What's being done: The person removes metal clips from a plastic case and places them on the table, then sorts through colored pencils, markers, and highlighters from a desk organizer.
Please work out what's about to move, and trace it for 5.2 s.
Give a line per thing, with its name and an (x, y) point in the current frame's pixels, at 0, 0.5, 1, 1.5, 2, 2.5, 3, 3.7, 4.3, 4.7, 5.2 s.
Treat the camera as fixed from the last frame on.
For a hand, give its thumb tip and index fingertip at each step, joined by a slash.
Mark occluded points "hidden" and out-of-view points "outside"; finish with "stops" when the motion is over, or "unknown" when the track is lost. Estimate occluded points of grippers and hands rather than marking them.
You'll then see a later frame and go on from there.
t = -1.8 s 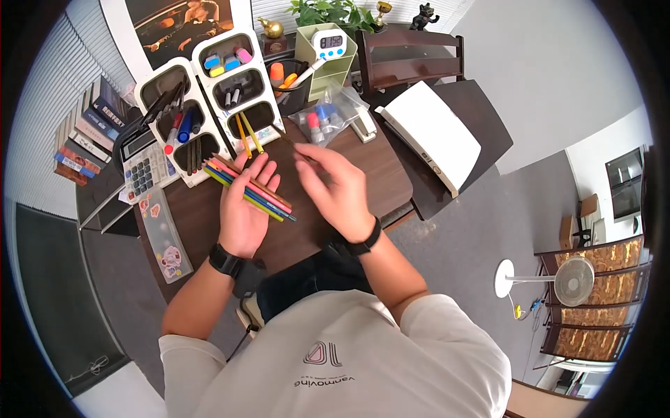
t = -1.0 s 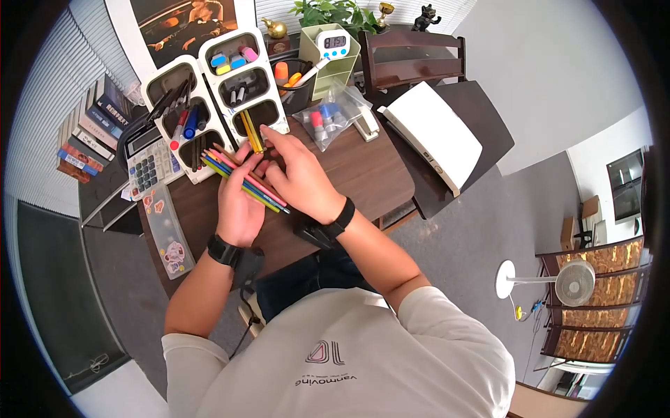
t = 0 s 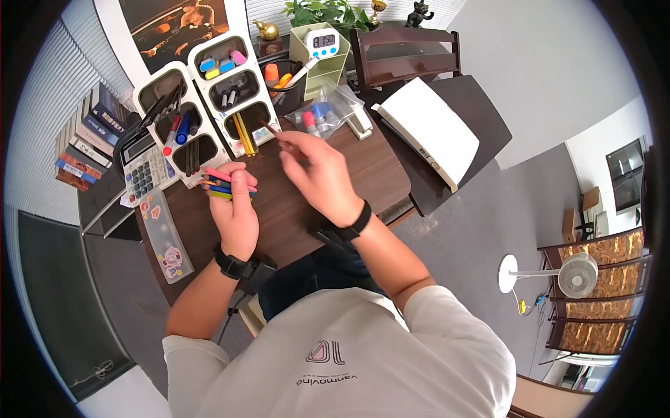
bunch of colored pencils: (222, 184) (225, 183) (244, 186) (250, 192) (219, 173) (230, 190) (235, 190) (228, 184) (229, 185) (238, 190) (226, 186)
brown pencil: (269, 127) (253, 133) (253, 133) hidden hidden hidden hidden hidden hidden hidden hidden
pink pencil: (224, 177) (223, 172) (251, 175) (302, 144) (253, 128) (255, 129) (255, 129) hidden hidden hidden hidden
light orange pencil: hidden hidden (244, 186) (244, 188) (244, 189) (244, 190) (288, 138) (258, 127) (258, 127) (258, 127) hidden
dark blue pencil: hidden hidden hidden hidden hidden hidden hidden hidden (235, 183) (274, 178) (266, 131)
blue pencil: hidden hidden hidden hidden hidden hidden hidden hidden hidden (257, 191) (233, 185)
lime green pencil: (219, 194) (221, 192) (238, 196) (243, 203) (214, 179) (213, 188) (219, 189) (223, 187) (224, 188) (233, 193) (222, 190)
left hand: (235, 173)/(242, 167) (238, 172)/(248, 167) (258, 175)/(273, 157) (275, 182)/(287, 175) (251, 169)/(257, 176) (239, 177)/(259, 169) (246, 175)/(272, 164) (229, 165)/(248, 170) (234, 167)/(258, 174) (240, 166)/(275, 164) (224, 164)/(249, 153)
right hand: (285, 156)/(285, 135) (280, 166)/(280, 151) (300, 197)/(303, 192) (355, 159)/(354, 143) (270, 150)/(269, 138) (276, 209)/(277, 200) (319, 171)/(321, 165) (263, 159)/(265, 137) (280, 175)/(285, 158) (310, 183)/(307, 173) (280, 153)/(276, 134)

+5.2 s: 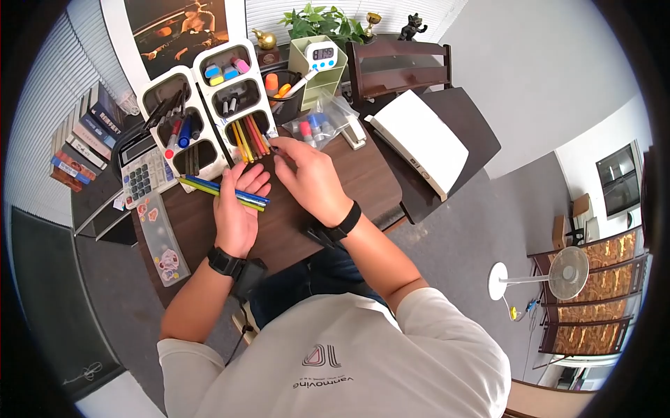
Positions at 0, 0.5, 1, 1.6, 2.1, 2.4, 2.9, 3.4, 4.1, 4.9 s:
bunch of colored pencils: (224, 191) (219, 192) (235, 194) (222, 193) (228, 196) (250, 139) stops
blue pencil: (230, 190) (222, 189) (238, 189) (232, 148) (239, 145) stops
dark green pencil: hidden hidden (240, 197) (227, 192) (234, 195) (273, 189) (267, 141) (246, 141) hidden hidden
lime green pencil: (221, 194) (217, 195) (231, 198) (219, 195) (223, 198) (231, 199) (219, 193) (222, 192) (249, 199) (248, 141)
left hand: (224, 169)/(247, 159) (219, 171)/(244, 161) (233, 171)/(266, 176) (218, 170)/(250, 168) (222, 171)/(245, 187) (230, 174)/(267, 189) (221, 167)/(253, 161) (221, 166)/(256, 166) (232, 174)/(273, 184) (239, 169)/(236, 149)
right hand: (279, 160)/(276, 142) (279, 196)/(281, 184) (281, 203)/(283, 197) (248, 163)/(247, 149) (271, 215)/(275, 200) (302, 195)/(300, 181) (287, 157)/(288, 141) (262, 168)/(260, 154) (294, 207)/(292, 193) (274, 160)/(275, 138)

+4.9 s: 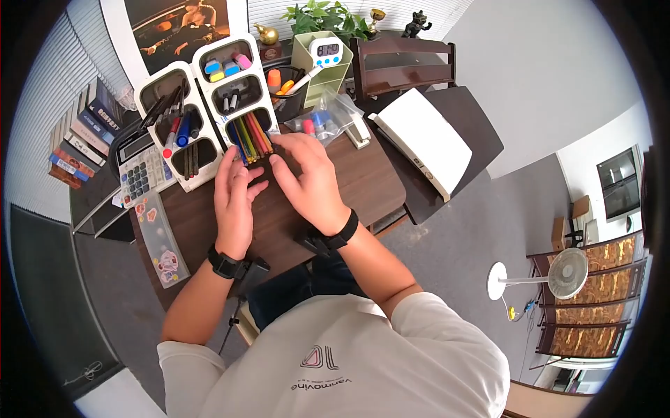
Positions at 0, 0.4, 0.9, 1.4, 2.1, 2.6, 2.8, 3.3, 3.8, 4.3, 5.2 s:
bunch of colored pencils: (251, 139) (246, 140) (250, 137) (257, 157) (291, 180) (338, 181) (319, 187) (272, 195) (251, 181) (266, 195) (228, 167)
pink pencil: hidden hidden hidden hidden hidden hidden hidden (281, 190) (262, 174) (288, 183) (286, 157)
blue pencil: (239, 145) (239, 148) (239, 152) (239, 156) (280, 166) (348, 163) hidden hidden hidden hidden hidden
dark green pencil: hidden hidden hidden hidden hidden hidden hidden hidden hidden (254, 208) (230, 189)
left hand: (239, 168)/(237, 148) (237, 169)/(237, 146) (238, 169)/(244, 143) (235, 161)/(258, 155) (275, 186)/(298, 178) (272, 184)/(296, 187) (259, 182)/(276, 169) (289, 201)/(292, 195) (255, 175)/(266, 166) (286, 196)/(293, 180) (254, 170)/(255, 167)
right hand: (276, 161)/(278, 137) (254, 168)/(255, 137) (253, 168)/(251, 137) (269, 189)/(267, 173) (299, 234)/(297, 218) (319, 171)/(317, 170) (287, 188)/(295, 188) (275, 223)/(272, 195) (281, 204)/(280, 183) (287, 202)/(284, 187) (295, 175)/(292, 144)

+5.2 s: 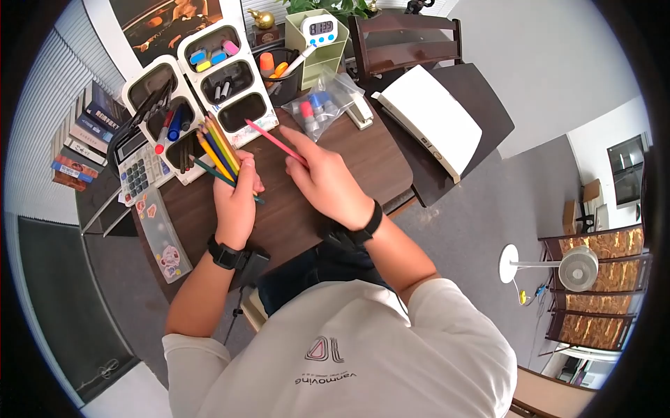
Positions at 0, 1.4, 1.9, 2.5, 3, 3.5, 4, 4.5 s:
bunch of colored pencils: (222, 157) (218, 162) (222, 165) (224, 169) (220, 168) (222, 172) (234, 178) (218, 178)
brown pencil: hidden hidden hidden hidden hidden hidden (252, 170) (276, 127)
pink pencil: (277, 143) (237, 128) stops
dark green pencil: (226, 180) (217, 175) (229, 181) (261, 123) (252, 131) stops
left hand: (249, 159)/(251, 155) (223, 157)/(240, 160) (238, 159)/(246, 167) (239, 157)/(246, 163) (235, 156)/(247, 155) (233, 162)/(252, 163) (246, 164)/(265, 151) (221, 160)/(234, 148)
right hand: (291, 161)/(286, 129) (261, 160)/(270, 142) (266, 205)/(268, 191) (274, 137)/(274, 128) (261, 141)/(263, 131) (268, 203)/(274, 180) (290, 192)/(291, 171) (305, 150)/(306, 137)

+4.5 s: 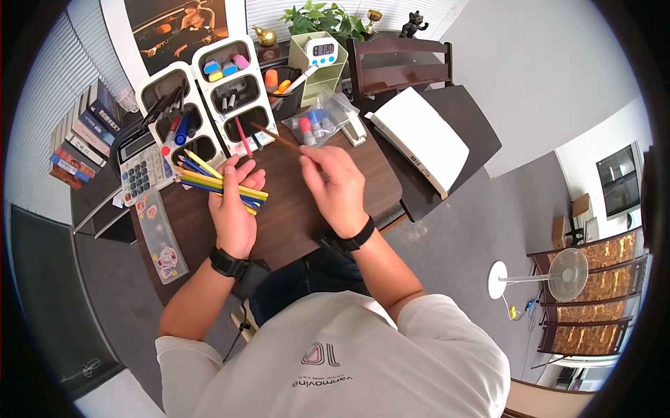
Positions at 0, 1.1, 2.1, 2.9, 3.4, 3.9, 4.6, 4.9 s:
brown pencil: (278, 139) (253, 134) (254, 134) hidden hidden hidden hidden hidden
light orange pencil: hidden hidden hidden hidden (234, 177) (277, 132) (257, 129) (257, 129)
dark blue pencil: hidden hidden (245, 179) (250, 139) (250, 139) hidden hidden hidden
light yellow pencil: hidden hidden hidden hidden (230, 179) (230, 176) (228, 179) (268, 177)
left hand: (225, 166)/(237, 157) (231, 162)/(243, 144) (219, 170)/(243, 164) (237, 165)/(240, 149) (223, 171)/(242, 167) (231, 164)/(240, 152) (224, 169)/(241, 168) (224, 168)/(245, 165)
right hand: (305, 161)/(307, 149) (271, 159)/(269, 144) (285, 191)/(288, 183) (264, 156)/(267, 149) (270, 199)/(273, 192) (295, 158)/(297, 138) (267, 206)/(271, 200) (294, 188)/(299, 175)

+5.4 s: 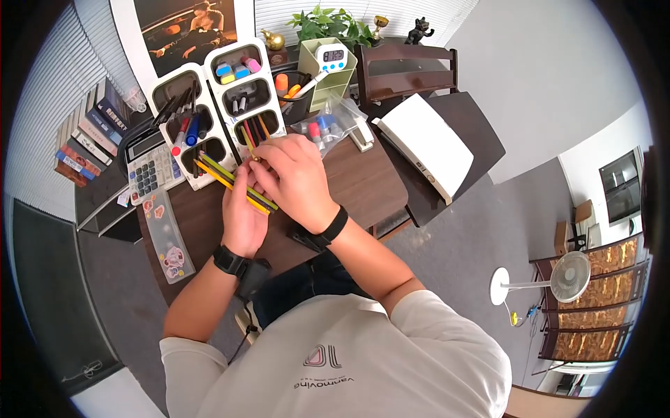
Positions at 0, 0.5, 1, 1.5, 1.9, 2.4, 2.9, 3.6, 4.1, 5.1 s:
bunch of colored pencils: (234, 183) (234, 184) (240, 185) (235, 182) (238, 184) (232, 186) (229, 187) (238, 188) (260, 139) (260, 139)
blue pencil: hidden hidden (242, 182) (239, 177) (244, 179) (289, 144) (247, 147) stops
lime green pencil: hidden (237, 182) (300, 153) (273, 134) stops
dark gray pencil: hidden hidden hidden hidden (235, 185) (235, 184) (231, 185) (246, 187) (311, 167) hidden
golden yellow pencil: (231, 187) (232, 186) (235, 189) (230, 185) (235, 188) (230, 187) (228, 188) (236, 191) (241, 191) (251, 191)
left hand: (238, 168)/(257, 154) (236, 169)/(258, 163) (241, 173)/(258, 164) (240, 169)/(249, 154) (241, 170)/(261, 157) (234, 168)/(249, 150) (232, 169)/(254, 155) (233, 172)/(263, 158) (232, 171)/(269, 158) (239, 170)/(286, 160)
right hand: (260, 164)/(259, 151) (276, 212)/(282, 206) (331, 176)/(340, 168) (297, 174)/(300, 157) (282, 207)/(285, 198) (313, 165)/(318, 150) (267, 172)/(265, 157) (288, 207)/(283, 188) (318, 179)/(321, 166) (286, 224)/(276, 207)

